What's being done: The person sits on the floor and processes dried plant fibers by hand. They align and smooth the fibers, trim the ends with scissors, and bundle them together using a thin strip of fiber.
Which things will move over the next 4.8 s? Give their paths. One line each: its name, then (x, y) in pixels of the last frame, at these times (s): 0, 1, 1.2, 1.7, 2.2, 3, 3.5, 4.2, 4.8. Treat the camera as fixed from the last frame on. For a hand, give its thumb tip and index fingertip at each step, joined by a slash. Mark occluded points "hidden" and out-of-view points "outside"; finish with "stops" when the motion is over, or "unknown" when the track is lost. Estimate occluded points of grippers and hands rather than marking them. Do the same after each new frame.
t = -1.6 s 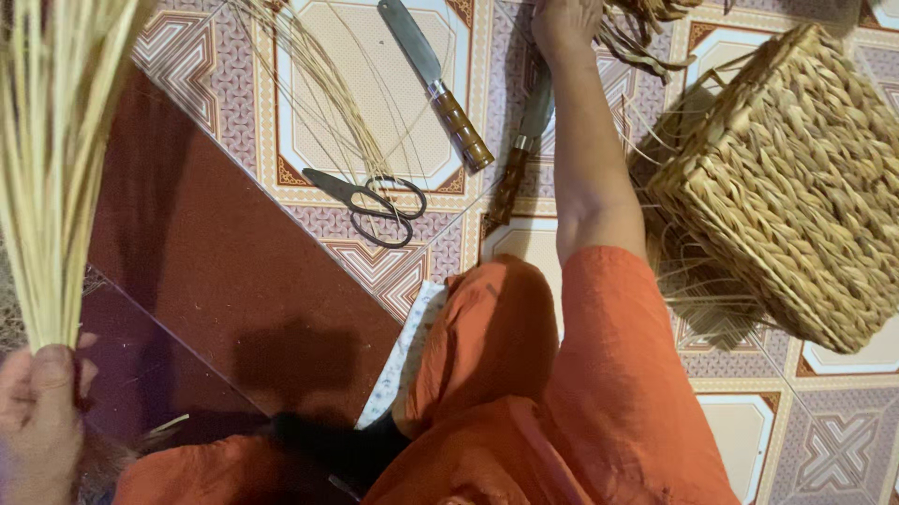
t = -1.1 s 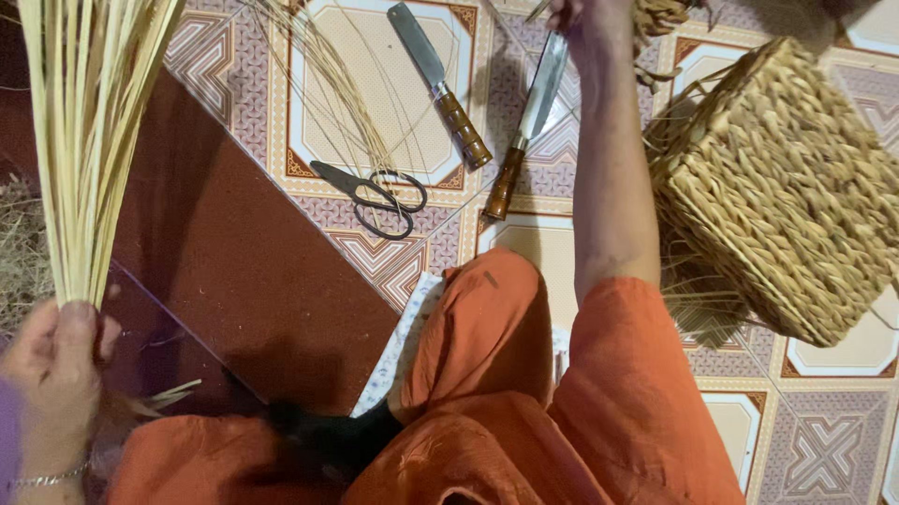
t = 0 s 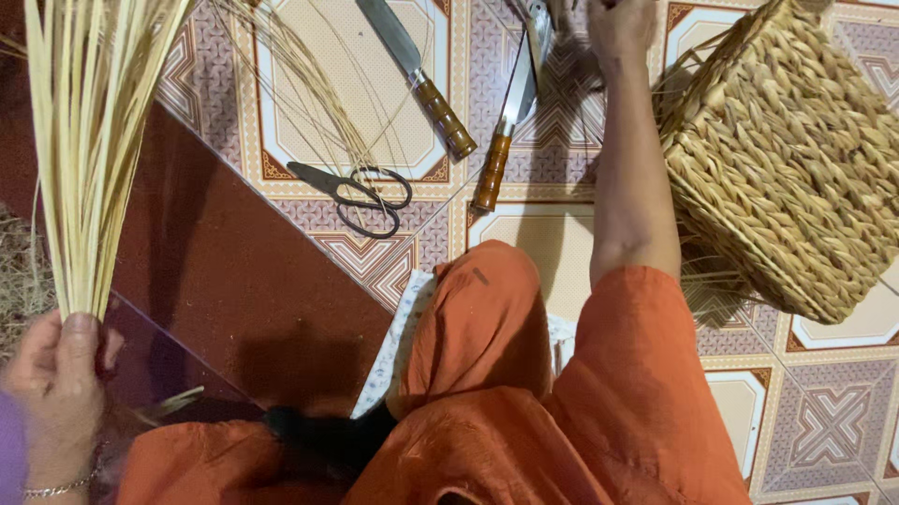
bundle of pale fiber strips: (81, 292) (138, 285) (139, 284) (146, 273) (126, 284) (122, 297) (219, 234) (201, 199) (156, 238)
flat tan fiber strip: hidden hidden hidden hidden hidden (498, 91) (359, 168) (242, 207) (233, 206)
flat tan fiber piece with dark tip: hidden hidden hidden hidden hidden hidden (423, 129) (368, 174) (373, 197)
left hand: (83, 319)/(100, 317) (175, 289)/(171, 283) (173, 289)/(169, 279) (176, 283)/(172, 274) (162, 291)/(157, 286) (154, 295)/(151, 287) (194, 264)/(208, 238) (189, 217)/(205, 214) (196, 239)/(156, 215)
right hand: (584, 5)/(588, 11) (526, 60)/(520, 61) (550, 39)/(557, 40) (567, 18)/(571, 16) (561, 13)/(564, 15) (514, 148)/(508, 134) (310, 212)/(308, 199) (276, 211)/(265, 197) (280, 201)/(266, 193)

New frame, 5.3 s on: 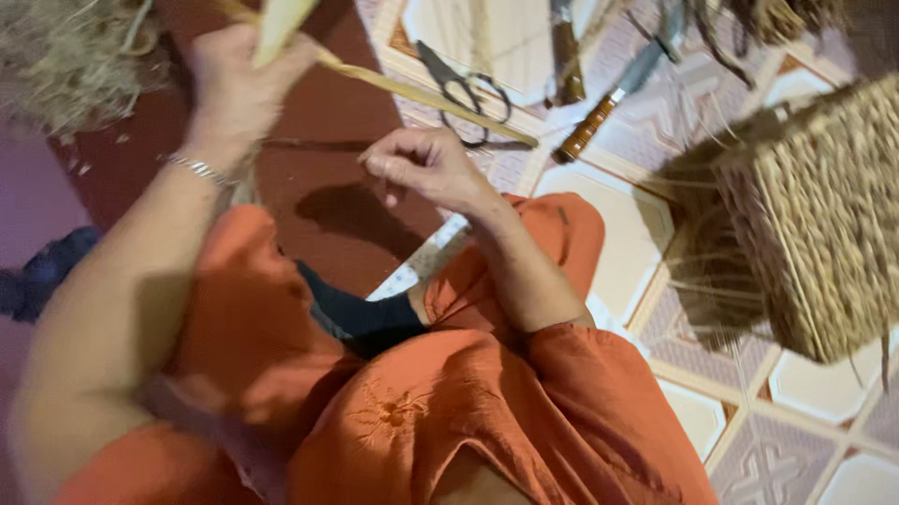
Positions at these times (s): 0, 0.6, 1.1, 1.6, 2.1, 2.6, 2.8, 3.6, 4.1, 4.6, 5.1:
bundle of pale fiber strips: (277, 31) (249, 63) (226, 70) (211, 82) (201, 87) (224, 85) (230, 67) (244, 75) (228, 67) (279, 81) (334, 82)
black scissors: (461, 91) (461, 91) (461, 91) (444, 87) (450, 82) (458, 73) (429, 130) (343, 170) (374, 188) (388, 203) (388, 203)
flat tan fiber strip: (326, 59) (295, 101) (273, 105) (264, 107) (257, 110) (276, 110) (283, 89) (293, 96) (291, 102) (313, 127) (358, 133)
flat tan fiber piece with dark tip: (442, 105) (422, 138) (389, 131) (376, 135) (371, 140) (387, 145) (361, 117) (411, 125) (487, 139) stops
left hand: (311, 52)/(304, 51) (286, 85)/(279, 81) (257, 97)/(256, 90) (251, 97)/(250, 91) (239, 99)/(238, 92) (260, 99)/(252, 90) (263, 85)/(256, 80) (276, 88)/(272, 87) (262, 88)/(254, 79) (309, 107)/(305, 97) (345, 111)/(345, 106)
right hand: (408, 136)/(397, 143) (501, 95)/(505, 91) (449, 54)/(446, 21) (465, 71)/(460, 64) (469, 106)/(484, 83) (455, 96)/(461, 84) (436, 125)/(419, 125) (368, 148)/(331, 168) (355, 192)/(371, 173) (365, 158)/(367, 154) (365, 97)/(362, 101)

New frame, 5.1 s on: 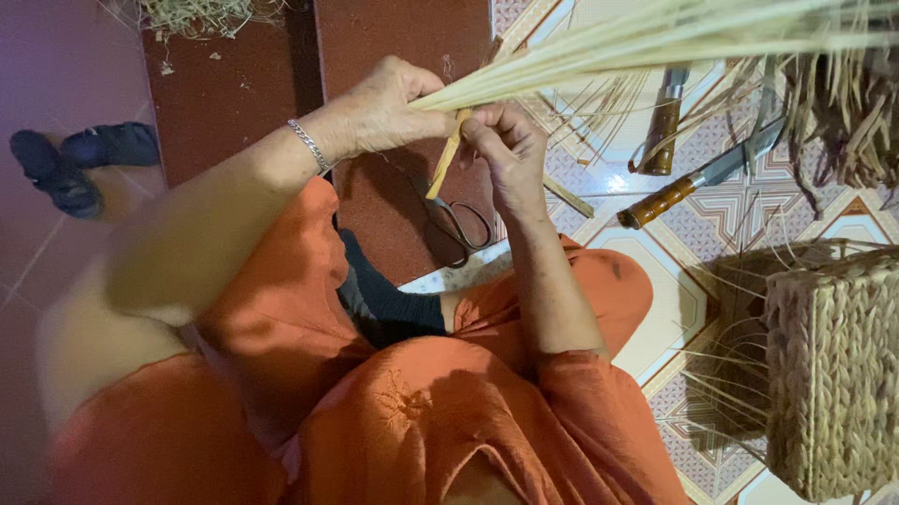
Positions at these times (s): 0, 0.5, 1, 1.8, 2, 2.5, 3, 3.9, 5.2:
bundle of pale fiber strips: (447, 98) (459, 108) (417, 38) (496, 79) (505, 98) (524, 118) (559, 99) (605, 83) (479, 101)
flat tan fiber strip: (449, 151) (437, 168) (535, 167) hidden hidden hidden hidden hidden hidden
short curled fiber sliver: hidden hidden (517, 244) (458, 166) stops
left hand: (447, 128)/(447, 122) (458, 128)/(447, 119) (416, 59)/(402, 52) (482, 89)/(475, 96) (482, 83)/(472, 105) (490, 106)/(488, 103) unknown
right hand: (470, 122)/(465, 124) (473, 129)/(467, 137) (533, 199)/(525, 196) (505, 121)/(503, 83) (510, 133)/(510, 76) (528, 116)/(512, 113) (588, 93)/(575, 92) (645, 69)/(628, 68) (492, 106)/(481, 111)

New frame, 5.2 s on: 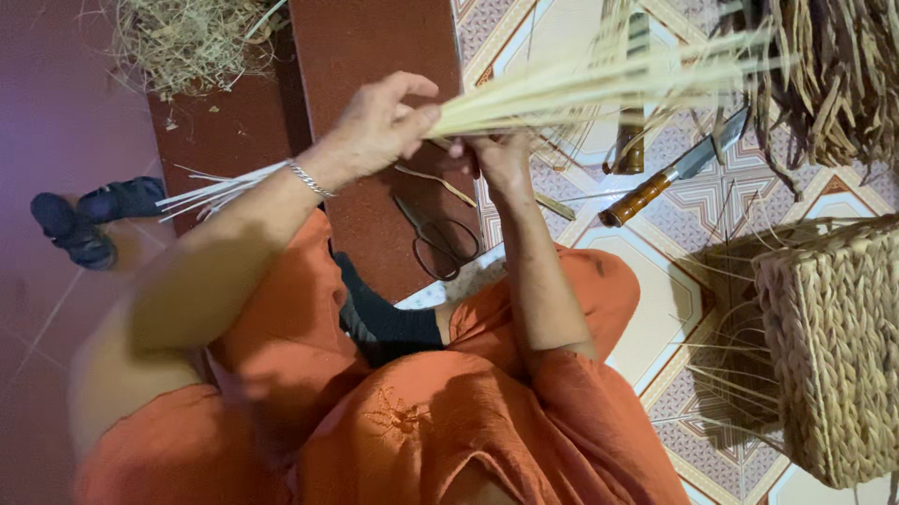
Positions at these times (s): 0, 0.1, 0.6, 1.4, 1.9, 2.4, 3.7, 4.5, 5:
bundle of pale fiber strips: (452, 119) (454, 131) (439, 100) (472, 112) (469, 114) (478, 122) (479, 125) (477, 128) (487, 119)
flat tan fiber strip: hidden hidden (428, 105) (442, 94) (442, 90) (449, 96) (457, 118) hidden hidden
left hand: (431, 113)/(431, 93) (440, 124)/(437, 103) (435, 96)/(427, 97) (449, 109)/(447, 117) (451, 93)/(436, 90) (428, 69)/(424, 33) (452, 132)/(449, 123) (454, 122)/(434, 116) (460, 128)/(457, 118)
right hand: (466, 123)/(457, 130) (464, 126)/(457, 128) (452, 140)/(450, 137) (461, 127)/(469, 91) (463, 118)/(464, 101) (463, 126)/(463, 124) (462, 126)/(473, 115) (461, 126)/(476, 119) (474, 107)/(497, 118)

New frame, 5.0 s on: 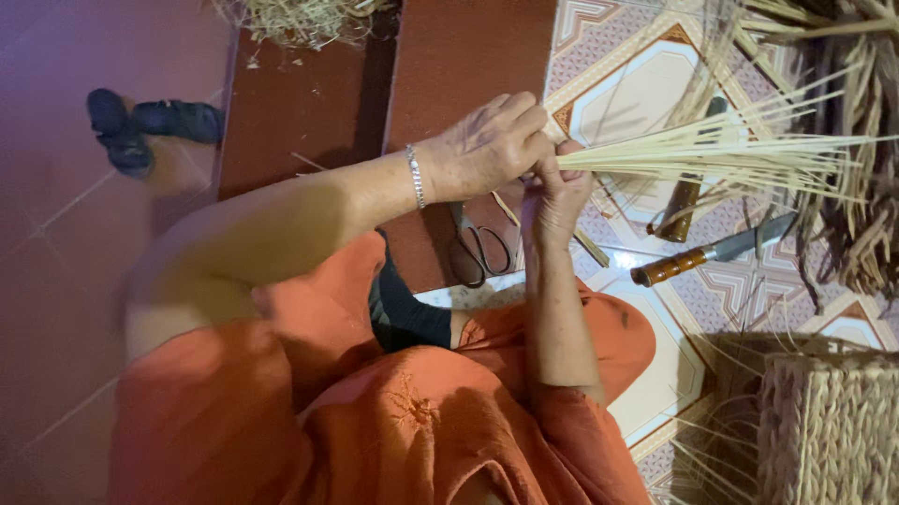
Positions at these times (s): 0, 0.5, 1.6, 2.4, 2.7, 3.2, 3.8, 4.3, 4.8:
bundle of pale fiber strips: (559, 161) (559, 147) (541, 156) (148, 113) (326, 60) (309, 69) (234, 54) (285, 65) (364, 111)
flat tan fiber strip: hidden hidden (519, 160) (366, 68) (331, 47) (314, 57) (301, 62) (286, 67) (372, 100)
long thin fiber strand: hidden hidden hidden hidden hidden hidden hidden outside (497, 41)
left hand: (533, 162)/(534, 152) (519, 154)/(505, 155) (525, 136)/(500, 140) (194, 11)/(196, 3) (332, 60)/(333, 52) (313, 82)/(313, 38) (239, 30)/(230, 9) (281, 80)/(270, 48) (357, 119)/(372, 93)
right hand: (549, 146)/(566, 162) (559, 139)/(552, 133) (549, 148)/(543, 138) (530, 148)/(524, 145) (523, 165)/(518, 160) (511, 181)/(507, 178) (452, 79)/(454, 71) outside (515, 27)/(496, 30)

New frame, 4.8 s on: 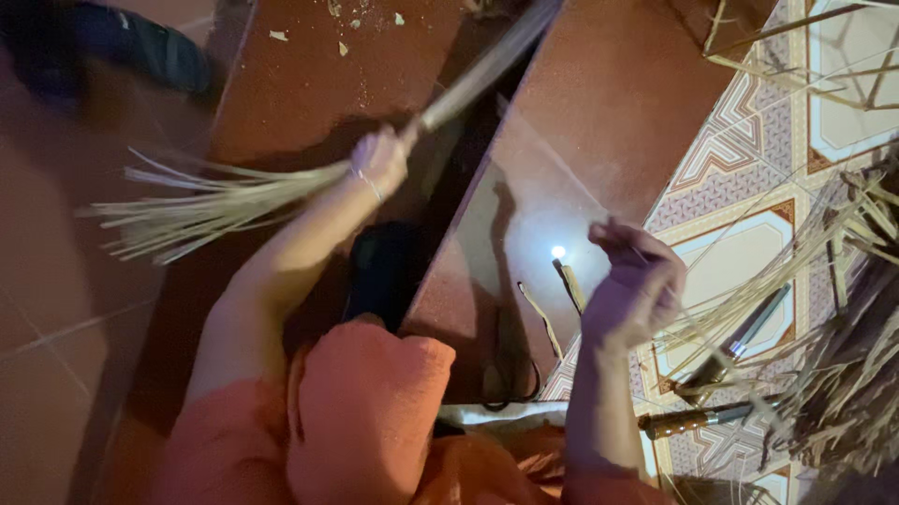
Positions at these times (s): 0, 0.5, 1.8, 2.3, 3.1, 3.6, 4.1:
bundle of pale fiber strips: (400, 140) (288, 101) (217, 87) (442, 60) (324, 122) (337, 224) (201, 195)
flat tan fiber strip: (413, 130) (297, 83) (224, 67) (469, 40) (335, 112) (350, 217) (211, 186)
long thin fiber strand: (632, 250) (684, 338) (618, 337) (604, 335) (615, 354) (623, 377) (605, 411)
left hand: (390, 148)/(415, 120) (290, 106)/(293, 66) (223, 85)/(217, 48) (461, 46)/(472, 21) (325, 143)/(334, 96) (317, 161)/(320, 136) (201, 198)/(202, 174)
right hand: (665, 257)/(634, 231) (695, 341)/(670, 322) (647, 344)/(624, 323) (635, 345)/(611, 327) (639, 353)/(613, 334) (650, 397)/(625, 375) (645, 412)/(626, 388)

